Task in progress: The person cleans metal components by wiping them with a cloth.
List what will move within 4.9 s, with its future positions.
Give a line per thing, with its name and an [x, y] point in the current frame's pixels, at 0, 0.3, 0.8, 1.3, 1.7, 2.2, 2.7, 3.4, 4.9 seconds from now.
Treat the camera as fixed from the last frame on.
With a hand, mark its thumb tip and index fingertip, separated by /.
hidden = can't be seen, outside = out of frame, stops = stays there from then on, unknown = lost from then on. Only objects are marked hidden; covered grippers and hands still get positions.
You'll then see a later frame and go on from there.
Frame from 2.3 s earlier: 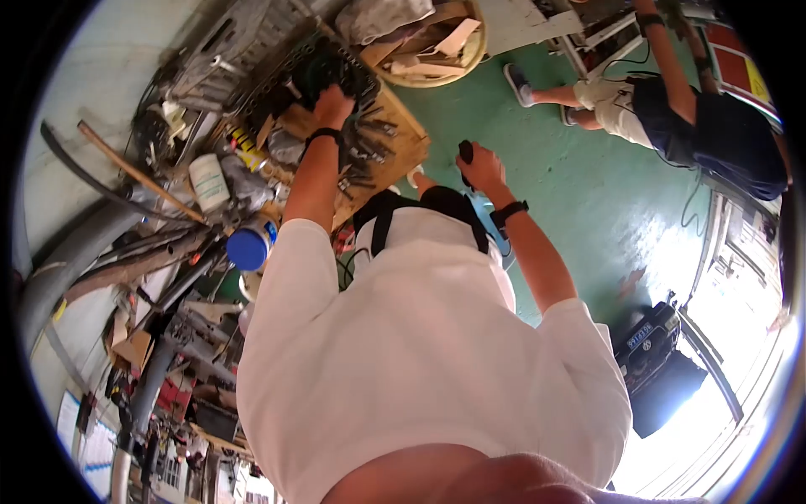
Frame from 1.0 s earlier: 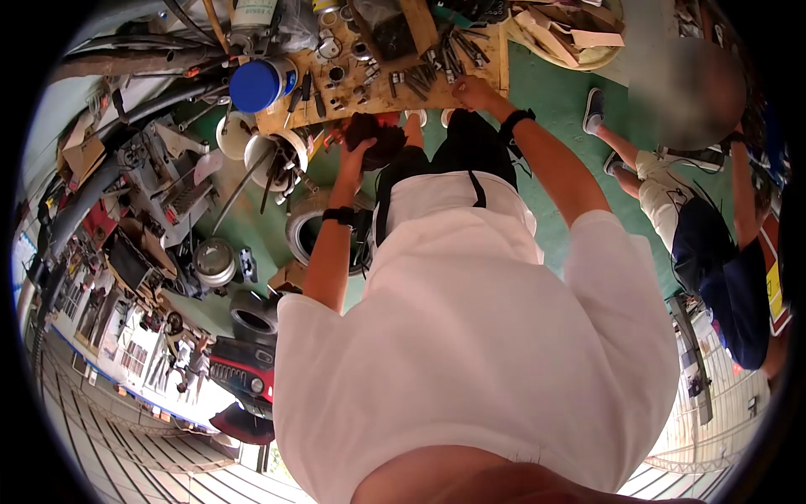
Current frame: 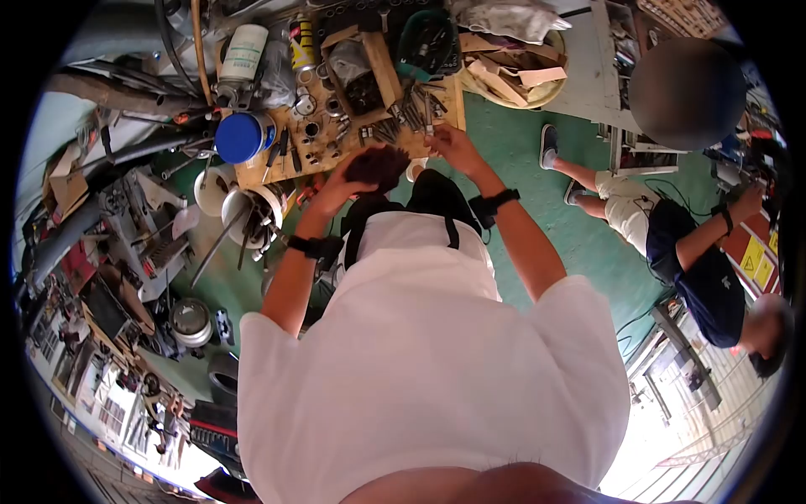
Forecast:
dark maroon cloth: [377, 168] [419, 151] [490, 179] [522, 230] [510, 272] [496, 207] [487, 160] [481, 143] [376, 212]
long chrome socket bit: [429, 134] [442, 165] [488, 204] [511, 234] [505, 238] [512, 160] [529, 213] [534, 193] [443, 250]
left hand: [374, 192]/[377, 148] [402, 161]/[421, 114] [496, 211]/[510, 164] [522, 262]/[540, 218] [517, 307]/[529, 260] [455, 246]/[492, 90] [523, 170]/[489, 97] [510, 150]/[487, 97] [383, 216]/[349, 159]
right hand: [427, 140]/[428, 139] [441, 186]/[445, 174] [485, 222]/[478, 224] [501, 252]/[508, 231] [512, 261]/[493, 247] [521, 231]/[517, 194] [514, 221]/[541, 211] [526, 200]/[541, 166] [447, 268]/[460, 193]

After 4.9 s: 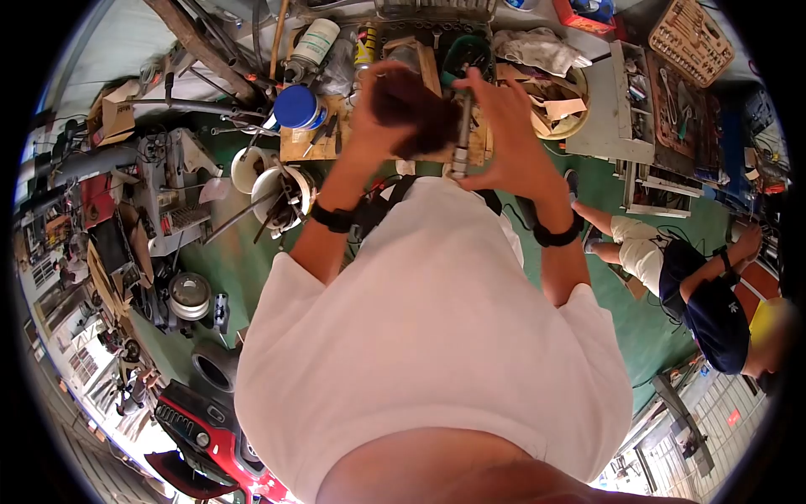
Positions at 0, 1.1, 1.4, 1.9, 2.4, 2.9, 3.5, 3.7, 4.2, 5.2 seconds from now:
dark maroon cloth: [414, 111] [332, 200] [337, 215] [364, 225] [370, 223] [379, 158] [458, 104] [460, 105] [493, 116] [512, 100]
long chrome socket bit: [462, 136] [457, 135] [443, 125] hidden hidden hidden hidden hidden hidden hidden
slim steel tool bit: hidden hidden hidden hidden [416, 134] [444, 136] hidden hidden hidden [517, 107]
left hand: [418, 116]/[404, 66] [325, 208]/[316, 190] [342, 222]/[323, 204] [375, 234]/[353, 218] [383, 231]/[363, 212] [380, 152]/[359, 135] [452, 122]/[460, 77] [471, 121]/[465, 58] [500, 123]/[490, 65] [501, 67]/[518, 55]
right hand: [464, 172]/[475, 65] [465, 147]/[455, 125] [461, 139]/[448, 116] [444, 149]/[426, 128] [421, 129]/[417, 124] [453, 154]/[455, 136] [465, 128]/[479, 92] [472, 137]/[502, 110] [492, 147]/[533, 128] [510, 129]/[557, 123]

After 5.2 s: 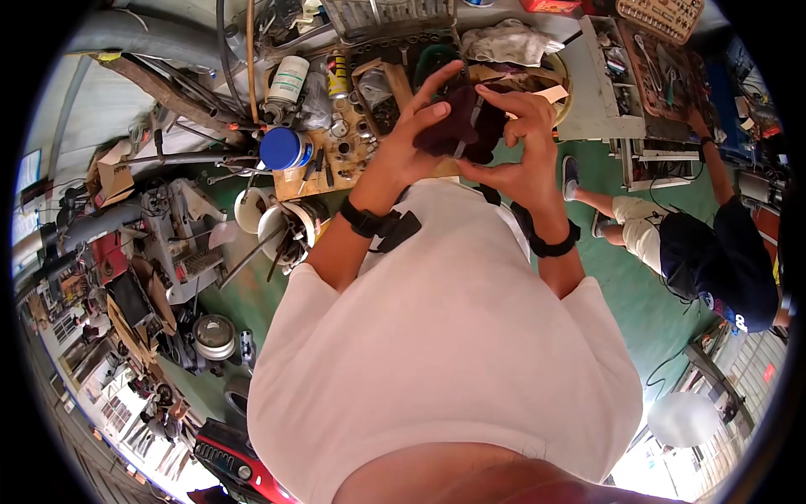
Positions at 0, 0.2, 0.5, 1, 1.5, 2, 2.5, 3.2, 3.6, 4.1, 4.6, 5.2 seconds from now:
dark maroon cloth: [461, 123] [463, 133] [456, 134] [431, 112] [427, 112] [412, 88] [405, 95] [413, 136] [434, 142] [507, 168] [542, 174] [569, 176]
slim steel tool bit: [469, 129] [460, 156] [452, 147] [441, 132] [422, 122] [402, 112] [389, 114] [386, 125] [397, 128] [347, 158] [392, 166] hidden
left hand: [440, 93]/[461, 71] [461, 117]/[478, 102] [467, 124]/[470, 122] [423, 94]/[429, 64] [429, 108]/[422, 94] [413, 124]/[406, 83] [394, 130]/[401, 88] [395, 134]/[389, 118] [402, 136]/[398, 125] [344, 155]/[345, 160] [405, 174]/[394, 173] [415, 154]/[411, 145]
right hand: [468, 151]/[511, 137] [470, 154]/[509, 138] [460, 160]/[492, 140] [437, 150]/[453, 66] [441, 126]/[424, 95] [412, 83]/[408, 76] [392, 117]/[401, 81] [412, 135]/[412, 119] [431, 156]/[436, 124] [510, 146]/[506, 141] [561, 156]/[540, 155] [592, 160]/[564, 149]

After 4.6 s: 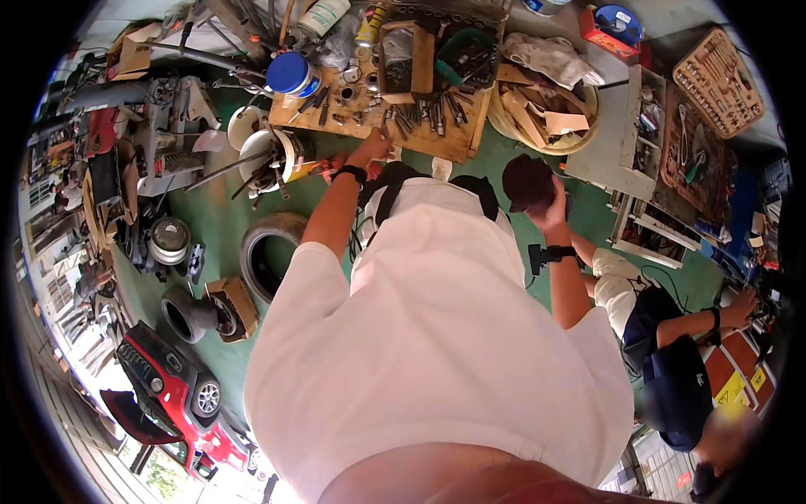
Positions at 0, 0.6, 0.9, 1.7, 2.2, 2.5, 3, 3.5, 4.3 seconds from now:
dark maroon cloth: [528, 184] [554, 194] [530, 178] [489, 111] [460, 103] [467, 109] [437, 102] [343, 87] [207, 171]
chrome socket with dark shaft: hidden hidden hidden hidden hidden [369, 108] [373, 86] [328, 78] hidden
left hand: [394, 137]/[385, 132] [413, 123]/[412, 113] [418, 118]/[416, 119] [363, 138]/[354, 150] [361, 125]/[356, 122] [360, 125]/[358, 125] [355, 81]/[366, 83] [312, 86]/[319, 79] [208, 164]/[220, 143]
right hand: [554, 174]/[534, 165] [584, 188]/[559, 165] [561, 167]/[542, 154] [512, 121]/[500, 97] [486, 111]/[472, 88] [491, 116]/[477, 96] [454, 96]/[442, 87] [339, 90]/[334, 54] [223, 185]/[185, 165]

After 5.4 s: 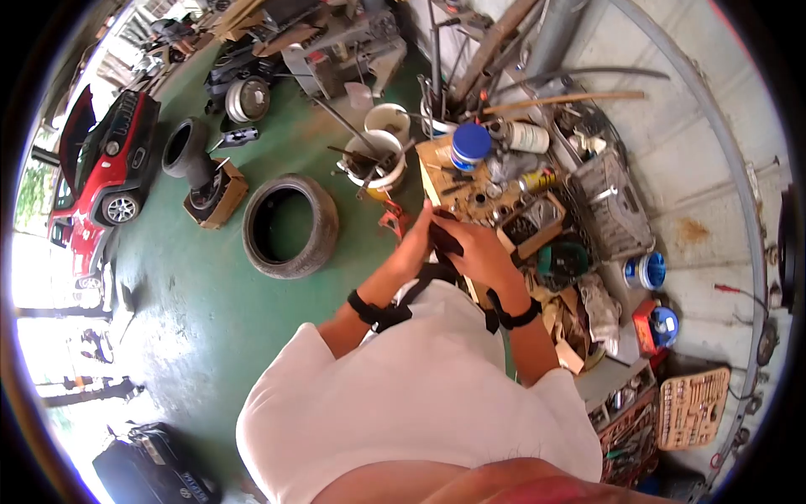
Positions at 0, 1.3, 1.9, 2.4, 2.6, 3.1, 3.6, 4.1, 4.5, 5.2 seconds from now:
dark maroon cloth: [445, 238] [504, 287] [481, 289] [498, 329] [488, 320] [461, 295] [468, 288] [469, 304] [475, 257] [476, 247]
chrome socket with dark shaft: hidden [511, 258] [491, 247] [472, 236] [468, 245] [478, 264] [481, 276] [474, 271] [469, 237] hidden
left hand: [427, 200]/[452, 209] [508, 264]/[518, 270] [507, 265]/[488, 273] [470, 234]/[453, 237] [468, 249]/[462, 247] [470, 273]/[486, 267] [463, 270]/[486, 265] [457, 268]/[481, 265] [458, 249]/[481, 235] [490, 247]/[505, 259]
right hand: [449, 252]/[436, 217] [485, 298]/[510, 276] [492, 283]/[512, 274] [525, 322]/[534, 325] [532, 326]/[523, 304] [497, 303]/[490, 275] [486, 272]/[499, 271] [496, 289]/[514, 290] [486, 247]/[502, 243] [481, 239]/[495, 239]

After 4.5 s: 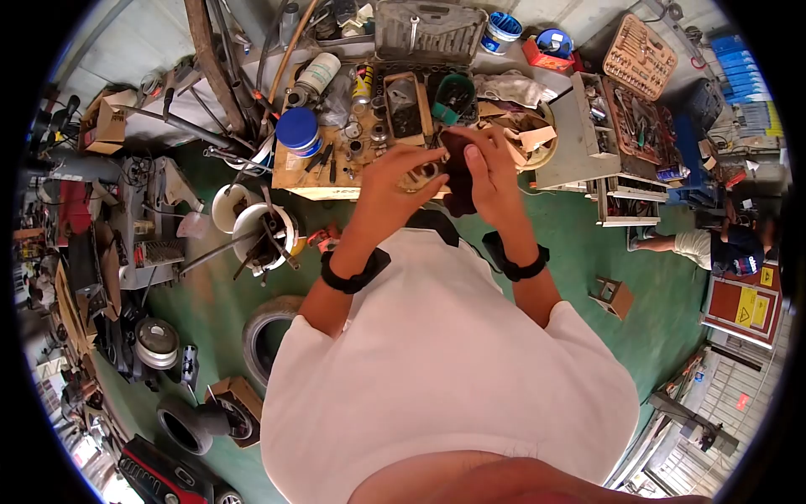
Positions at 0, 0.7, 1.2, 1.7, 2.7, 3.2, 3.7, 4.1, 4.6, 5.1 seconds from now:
dark maroon cloth: [460, 170] [441, 165] [448, 144] [473, 167] [463, 176] [438, 188] [460, 168] [463, 149] [470, 156] [447, 133]
chrome socket with dark shaft: [435, 165] hidden hidden [454, 161] [430, 186] [411, 165] [441, 143] [443, 130] [454, 132] [402, 133]
left hand: [440, 183]/[440, 152] [439, 152]/[455, 145] [425, 154]/[448, 141] [455, 188]/[457, 155] [428, 199]/[430, 157] [418, 179]/[413, 154] [454, 147]/[458, 132] [467, 131]/[453, 122] [466, 134]/[468, 131] [420, 127]/[423, 129]
right hand: [458, 153]/[456, 136] [436, 156]/[441, 142] [435, 152]/[453, 125] [467, 138]/[474, 147] [444, 188]/[456, 162] [417, 210]/[421, 188] [446, 174]/[450, 155] [468, 166]/[463, 139] [469, 166]/[466, 143] [446, 144]/[446, 132]

